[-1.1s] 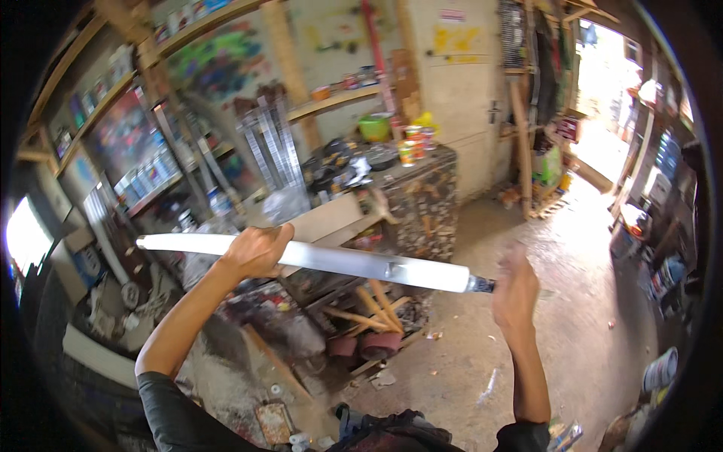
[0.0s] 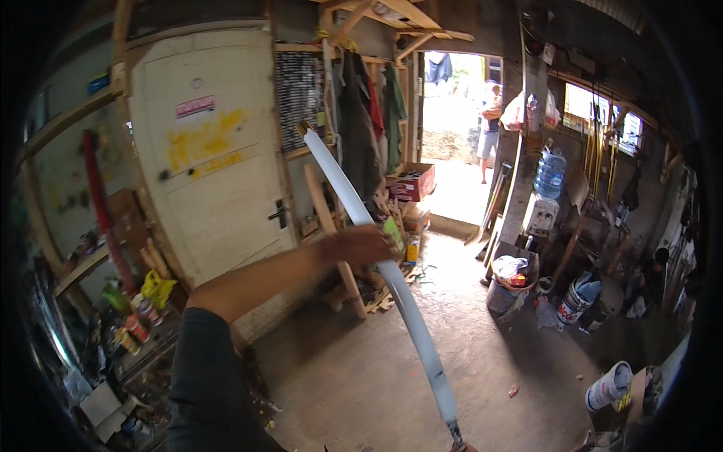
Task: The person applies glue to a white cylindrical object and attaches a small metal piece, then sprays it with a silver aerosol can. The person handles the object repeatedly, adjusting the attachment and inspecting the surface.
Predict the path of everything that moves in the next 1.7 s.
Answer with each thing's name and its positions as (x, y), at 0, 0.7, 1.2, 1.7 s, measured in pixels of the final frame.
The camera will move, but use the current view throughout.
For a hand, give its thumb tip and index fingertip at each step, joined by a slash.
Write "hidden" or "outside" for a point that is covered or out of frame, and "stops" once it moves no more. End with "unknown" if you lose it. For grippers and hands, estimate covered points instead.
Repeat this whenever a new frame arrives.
long white-silver tube: (390, 271) (437, 194) (471, 169) (471, 140)
left hand: (378, 256)/(396, 251) (423, 139)/(419, 142) (456, 151)/(461, 154) (455, 179)/(455, 183)
right hand: (460, 442)/(458, 449) (485, 315)/(486, 321) (472, 216)/(474, 222) (471, 175)/(473, 179)

